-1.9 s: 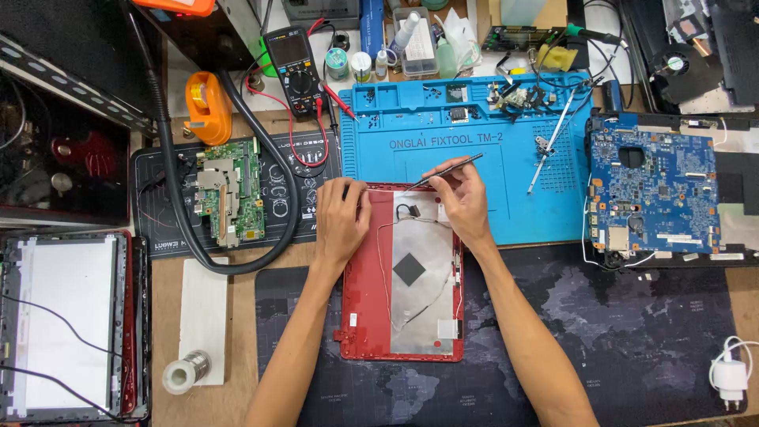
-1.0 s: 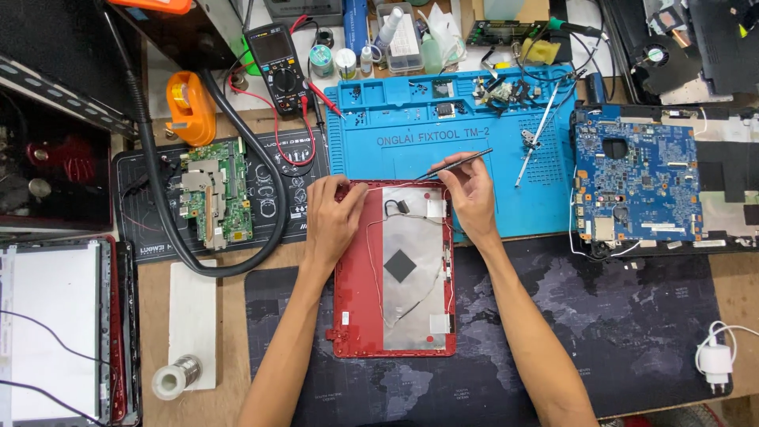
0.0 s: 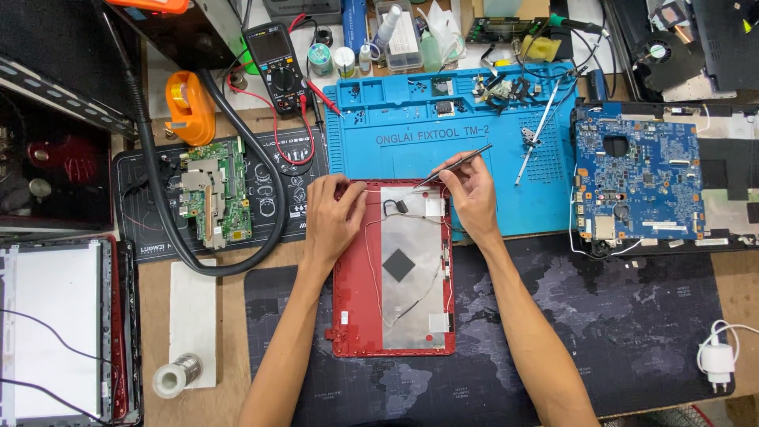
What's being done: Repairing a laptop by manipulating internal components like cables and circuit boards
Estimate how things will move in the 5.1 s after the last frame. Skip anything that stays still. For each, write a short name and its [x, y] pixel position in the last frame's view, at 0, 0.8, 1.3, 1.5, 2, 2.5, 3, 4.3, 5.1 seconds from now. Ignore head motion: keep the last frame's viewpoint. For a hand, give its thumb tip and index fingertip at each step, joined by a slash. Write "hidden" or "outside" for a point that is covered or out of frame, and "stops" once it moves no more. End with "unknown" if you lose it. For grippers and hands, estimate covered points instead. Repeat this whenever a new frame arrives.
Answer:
red laptop screen back cover: [393, 269] [391, 280] [377, 292] stops
metal tweezers: [455, 165] [435, 167] [400, 176] [406, 176] [403, 178] [409, 174] [422, 173] [432, 172] [436, 180]
left hand: [363, 192]/[363, 190] [350, 202]/[340, 185] [363, 205]/[362, 205] [364, 206]/[362, 207] [367, 206]/[363, 207] [368, 205]/[364, 205] [367, 205]/[366, 207] stops
right hand: [441, 171]/[447, 164] [425, 172]/[430, 163] [392, 182]/[395, 170] [398, 182]/[399, 172] [393, 186]/[395, 178] [400, 180]/[404, 171] [412, 179]/[415, 171] [421, 176]/[425, 169] [426, 186]/[428, 175]

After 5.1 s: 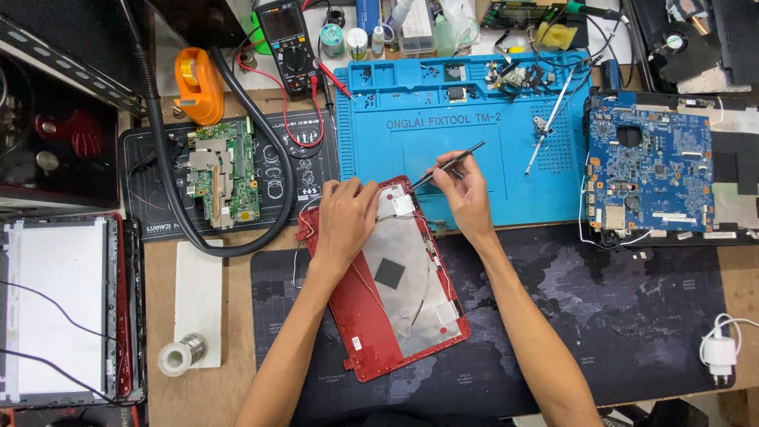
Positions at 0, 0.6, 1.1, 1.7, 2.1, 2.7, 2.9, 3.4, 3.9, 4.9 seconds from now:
red laptop screen back cover: [384, 278] [386, 280] [386, 284] [399, 248] stops
metal tweezers: [447, 165] [472, 199] [464, 234] [485, 198] [444, 169] [439, 159] [443, 155] [399, 159] [395, 151] [394, 152]
left hand: [379, 192]/[374, 195] [390, 206]/[379, 181] [397, 229]/[376, 181] [369, 199]/[329, 186] [364, 206]/[326, 193] [367, 206]/[363, 206] [383, 226]/[378, 225] [342, 185]/[345, 172] stops
right hand: [437, 171]/[439, 160] [465, 204]/[466, 194] [456, 239]/[455, 227] [474, 206]/[475, 192] [432, 176]/[434, 164] [428, 162]/[431, 153] [435, 156]/[439, 148] [388, 167]/[389, 152] [386, 157]/[386, 143] [385, 159]/[385, 146]

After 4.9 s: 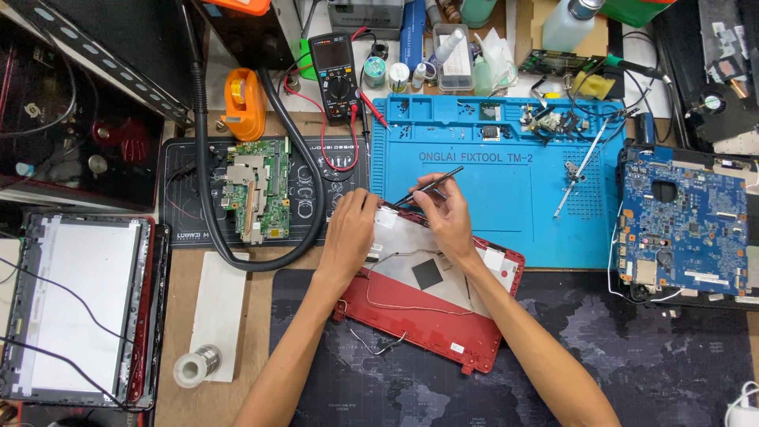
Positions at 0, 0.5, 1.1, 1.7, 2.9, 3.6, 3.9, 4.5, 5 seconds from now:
metal tweezers: [428, 186] [424, 190] [425, 189] [423, 192] [426, 189] [425, 190] [423, 191] [430, 189] [447, 195]
left hand: [367, 211]/[378, 205] [368, 212]/[378, 206] [368, 213]/[380, 205] [367, 216]/[380, 203] [368, 215]/[378, 205] [367, 213]/[379, 204] [369, 212]/[381, 204] [380, 216]/[384, 210] [385, 212]/[385, 213]
right hand: [419, 192]/[420, 179] [412, 197]/[414, 185] [413, 196]/[415, 185] [410, 199]/[411, 189] [414, 197]/[416, 186] [413, 196]/[416, 186] [413, 197]/[416, 187] [419, 194]/[423, 185] [440, 198]/[443, 188]

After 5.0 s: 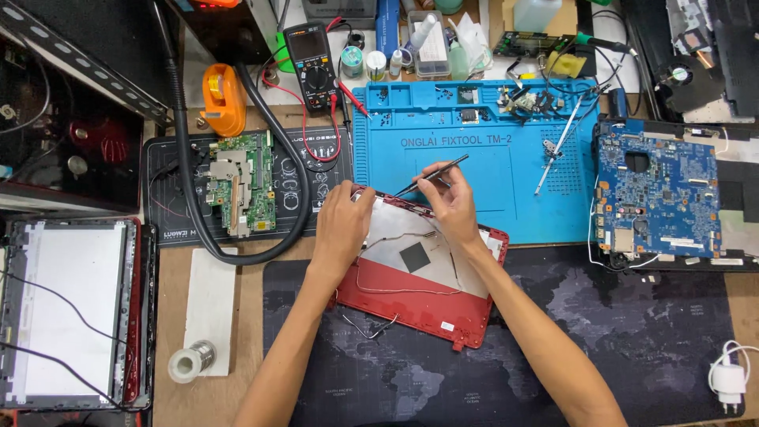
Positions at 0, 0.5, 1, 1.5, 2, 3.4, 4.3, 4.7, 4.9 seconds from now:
metal tweezers: [429, 177] [429, 178] [435, 175] [452, 187] [454, 201] [419, 152] [390, 166] stops
left hand: [370, 198]/[370, 200] [371, 198]/[369, 196] [366, 200]/[370, 178] [342, 247]/[326, 210] [352, 225]/[346, 191] [353, 208]/[355, 193] [354, 205]/[354, 200] [355, 198]/[355, 197] [354, 196]/[357, 195]
right hand: [422, 180]/[425, 170] [419, 183]/[422, 174] [426, 177]/[431, 169] [442, 194]/[443, 180] [446, 213]/[441, 199] [408, 157]/[409, 144] [384, 172]/[383, 159] stops

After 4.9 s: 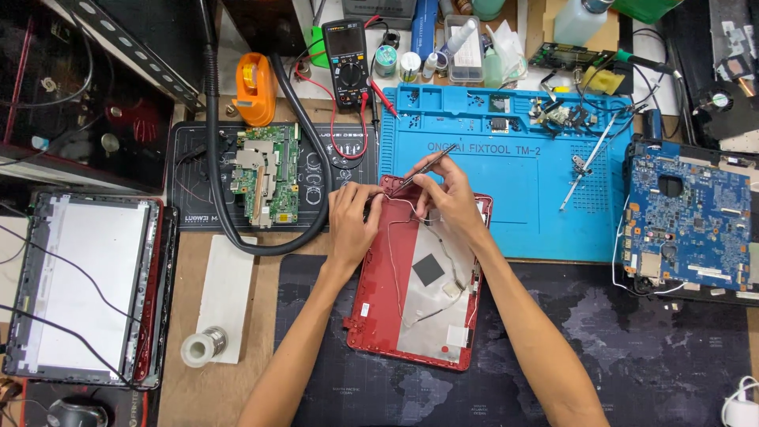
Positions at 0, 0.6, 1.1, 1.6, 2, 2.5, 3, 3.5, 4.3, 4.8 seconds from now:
metal tweezers: [423, 170] [436, 160] [434, 163] [440, 164] [461, 159] [471, 167] [479, 171] [491, 170] [514, 180] [516, 180]
left hand: [380, 195]/[383, 194] [381, 196]/[384, 192] [385, 197]/[387, 196] [390, 203]/[390, 196] stops
right hand: [414, 174]/[414, 164] [426, 164]/[430, 154] [423, 168]/[424, 161] [428, 167]/[433, 160] [450, 165]/[453, 155] [457, 172]/[460, 163] [465, 176]/[468, 167] [477, 174]/[481, 166] [499, 184]/[504, 174] [501, 183]/[506, 175]

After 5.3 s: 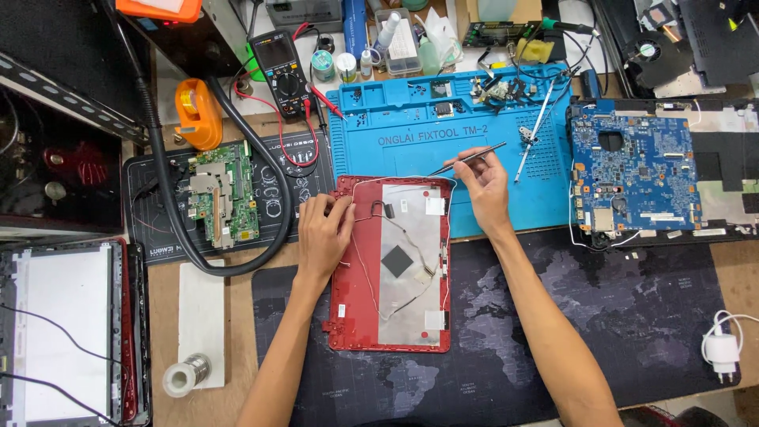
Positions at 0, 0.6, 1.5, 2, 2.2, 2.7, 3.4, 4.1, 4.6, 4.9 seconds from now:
metal tweezers: [467, 159] [455, 164] [477, 163] [478, 163] [475, 163] [482, 164] [479, 171] [498, 161] [490, 166] [489, 182]
left hand: [351, 206]/[349, 204] [353, 206]/[351, 203] [353, 205]/[352, 204] [353, 206]/[353, 204] [353, 206]/[353, 204] [355, 207]/[354, 205] [356, 207]/[355, 205] [351, 209]/[353, 207] [347, 227]/[350, 205] [343, 232]/[330, 212]
right hand: [455, 163]/[460, 156] [441, 169]/[443, 161] [468, 165]/[472, 158] [466, 167]/[470, 160] [463, 168]/[467, 161] [466, 168]/[471, 161] [467, 172]/[471, 165] [490, 158]/[497, 154] [489, 162]/[495, 158] [492, 175]/[483, 182]

